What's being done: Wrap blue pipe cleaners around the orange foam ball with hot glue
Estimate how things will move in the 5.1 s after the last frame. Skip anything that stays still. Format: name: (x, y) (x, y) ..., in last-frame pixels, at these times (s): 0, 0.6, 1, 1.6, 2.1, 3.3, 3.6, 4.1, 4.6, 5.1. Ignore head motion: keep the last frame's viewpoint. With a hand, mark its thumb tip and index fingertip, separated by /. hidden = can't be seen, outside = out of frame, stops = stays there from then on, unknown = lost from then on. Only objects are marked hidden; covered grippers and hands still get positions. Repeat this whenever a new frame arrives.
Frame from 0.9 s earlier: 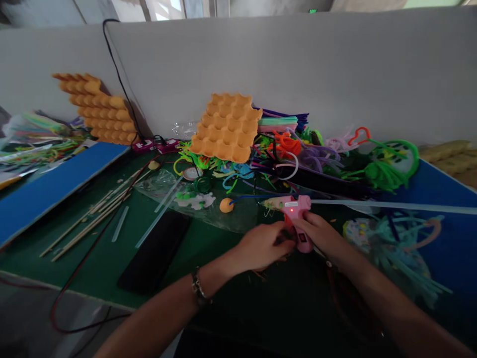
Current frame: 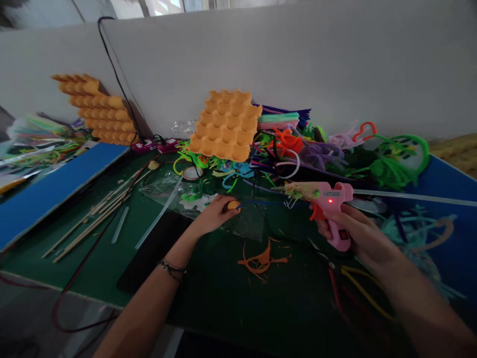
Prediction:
pink hot glue gun: (328, 201) (324, 214) (311, 222) (315, 224) (314, 225) (317, 222) (318, 221) (319, 220) stops
orange foam ball: (233, 206) (246, 206) (252, 210) (253, 211) (254, 213) (253, 212) (254, 214) (255, 214) stops
blue pipe cleaner: (259, 202) (264, 219) (271, 223) (270, 226) (268, 226) (268, 224) (268, 224) (269, 226) (271, 227) (272, 229)
left hand: (237, 210)/(237, 204) (242, 215)/(254, 202) (253, 221)/(258, 203) (254, 223)/(258, 204) (256, 226)/(259, 206) (254, 228)/(249, 207) (255, 228)/(250, 208) (255, 228)/(254, 209) (255, 228)/(258, 210) (255, 228)/(258, 212)
right hand: (318, 212)/(325, 220) (310, 228)/(312, 249) (288, 236)/(300, 241) (297, 237)/(312, 247) (301, 236)/(310, 239) (307, 235)/(311, 236) stops

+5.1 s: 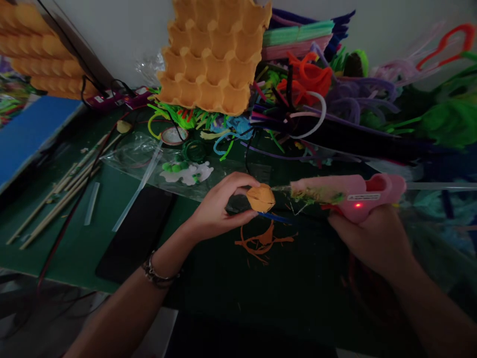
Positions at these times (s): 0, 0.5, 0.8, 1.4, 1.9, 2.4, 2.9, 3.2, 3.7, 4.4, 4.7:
pink hot glue gun: (352, 195) (339, 180) (323, 179) (320, 183) (324, 169) (270, 179) (275, 186) (276, 175) (274, 171) (283, 190) (283, 190)
orange foam ball: (261, 198) (263, 202) (262, 207) (240, 210) (218, 243) (185, 294) (186, 289) (195, 292) (221, 245) (248, 236) (261, 247)
blue pipe cleaner: (285, 220) (289, 221) (290, 224) (280, 238) (265, 286) hidden outside outside (306, 325) (301, 269) (312, 266)
left hand: (257, 209)/(261, 189) (258, 213)/(262, 193) (257, 216)/(259, 198) (243, 227)/(242, 199) (215, 277)/(234, 221) unknown
right hand: (330, 211)/(334, 214) (320, 191)/(327, 191) (312, 189)/(315, 179) (332, 220)/(347, 192) (315, 191)/(327, 200) (277, 192)/(269, 181) (282, 199)/(272, 187) (282, 187)/(272, 177) (293, 191)/(290, 172) (320, 284)/(314, 285) (350, 287)/(333, 298)

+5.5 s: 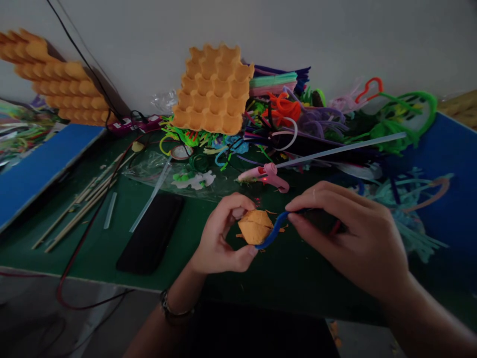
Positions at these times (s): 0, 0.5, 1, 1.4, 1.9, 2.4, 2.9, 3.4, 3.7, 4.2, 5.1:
orange foam ball: (256, 227) (258, 233) (260, 236) (262, 237) (263, 236) (262, 238) (266, 240) (260, 230) (262, 230) (264, 234) (266, 237)
blue pipe cleaner: (281, 219) (279, 224) (280, 228) (280, 230) (280, 231) (280, 235) (282, 243) (273, 243) (274, 245) (280, 244) (283, 243)
left hand: (262, 248)/(257, 212) (263, 259)/(262, 217) (261, 260)/(265, 220) (263, 260)/(268, 222) (265, 260)/(269, 223) (261, 263)/(269, 225) (265, 266)/(276, 229) (260, 251)/(273, 221) (258, 253)/(275, 216) (259, 253)/(276, 218) (261, 256)/(275, 225)
right hand: (291, 211)/(289, 217) (288, 214)/(286, 220) (288, 217)/(288, 226) (286, 218)/(287, 228) (285, 219)/(285, 228) (285, 225)/(292, 235) (287, 230)/(294, 238) (282, 223)/(289, 232) (284, 222)/(291, 231) (285, 225)/(293, 234) (284, 227)/(288, 232)

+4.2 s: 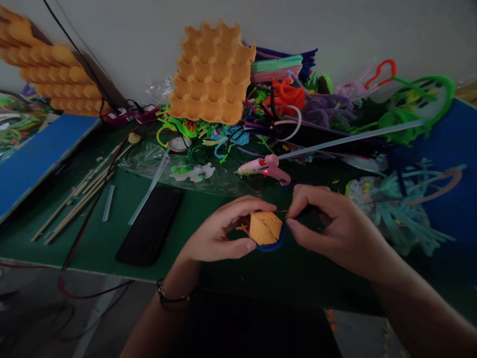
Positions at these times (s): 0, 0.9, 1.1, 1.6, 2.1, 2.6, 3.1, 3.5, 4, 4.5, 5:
orange foam ball: (265, 228) (268, 231) (268, 234) (269, 247) (271, 260) (268, 255) (270, 271) (267, 257) (270, 242) (271, 247) (273, 224)
blue pipe cleaner: (282, 238) (285, 237) (287, 239) (291, 254) (293, 268) (289, 262) (289, 240) (288, 238) (285, 262) (274, 272) (258, 232)
left hand: (260, 247)/(278, 211) (262, 250)/(277, 217) (264, 252)/(278, 220) (258, 267)/(282, 228) (257, 279)/(285, 239) (258, 280)/(290, 239) (255, 292)/(305, 254) (246, 271)/(277, 230) (251, 242)/(266, 200) (250, 225)/(271, 208) (264, 246)/(279, 226)
right hand: (288, 218)/(296, 227) (286, 220)/(291, 226) (284, 221)/(290, 226) (280, 237)/(285, 233) (283, 251)/(285, 244) (281, 246)/(282, 241) (282, 268)/(281, 250) (281, 258)/(273, 245) (282, 245)/(259, 213) (282, 259)/(259, 228) (281, 236)/(270, 207)

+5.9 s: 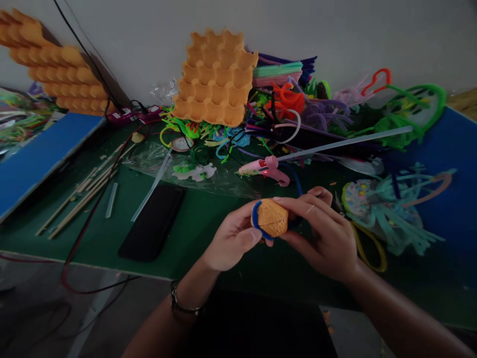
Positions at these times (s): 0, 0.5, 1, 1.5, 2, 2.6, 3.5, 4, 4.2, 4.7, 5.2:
orange foam ball: (271, 218) (270, 220) (270, 220) (278, 211) (279, 210) (278, 211) (293, 203) (281, 212) (281, 215) (279, 221) (276, 222)
blue pipe cleaner: (256, 225) (256, 229) (256, 228) (264, 216) (265, 216) (264, 216) (288, 205) (270, 215) (269, 218) (268, 226) (264, 226)
left hand: (266, 233)/(279, 220) (257, 222)/(279, 216) (247, 212)/(276, 204) (241, 205)/(244, 205) (250, 209)/(260, 211) (252, 206)/(253, 209) (252, 202)/(260, 210) (277, 216)/(298, 213) (276, 223)/(299, 219) (276, 228)/(295, 214) (269, 229)/(287, 227)
right hand: (277, 229)/(267, 203) (278, 230)/(268, 205) (279, 228)/(272, 206) (284, 218)/(278, 198) (285, 216)/(281, 198) (285, 217)/(279, 197) (300, 215)/(289, 190) (287, 221)/(277, 197) (287, 226)/(280, 198) (288, 228)/(278, 206) (285, 228)/(275, 207)

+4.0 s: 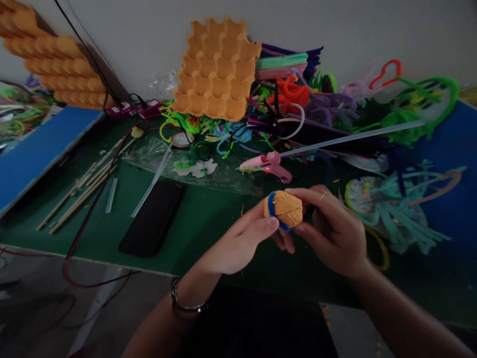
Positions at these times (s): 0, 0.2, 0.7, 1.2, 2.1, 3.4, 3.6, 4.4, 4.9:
orange foam ball: (285, 209) (285, 212) (282, 219) (279, 219) (281, 211) (281, 206) (282, 205) (281, 211) (279, 214)
blue pipe cleaner: (273, 212) (272, 215) (271, 224) (267, 224) (268, 216) (271, 211) (272, 210) (270, 216) (268, 220)
left hand: (280, 213)/(302, 210) (280, 220)/(303, 217) (279, 225)/(299, 211) (272, 227)/(290, 224) (283, 229)/(291, 222) (292, 222)/(285, 224) (292, 223)/(285, 219) (276, 215)/(284, 213) (273, 217)/(288, 210)
right hand: (290, 218)/(281, 193) (291, 223)/(283, 194) (291, 226)/(281, 203) (288, 225)/(279, 203) (287, 221)/(282, 198) (285, 216)/(281, 194) (287, 214)/(280, 192) (288, 219)/(278, 196) (289, 220)/(279, 200)

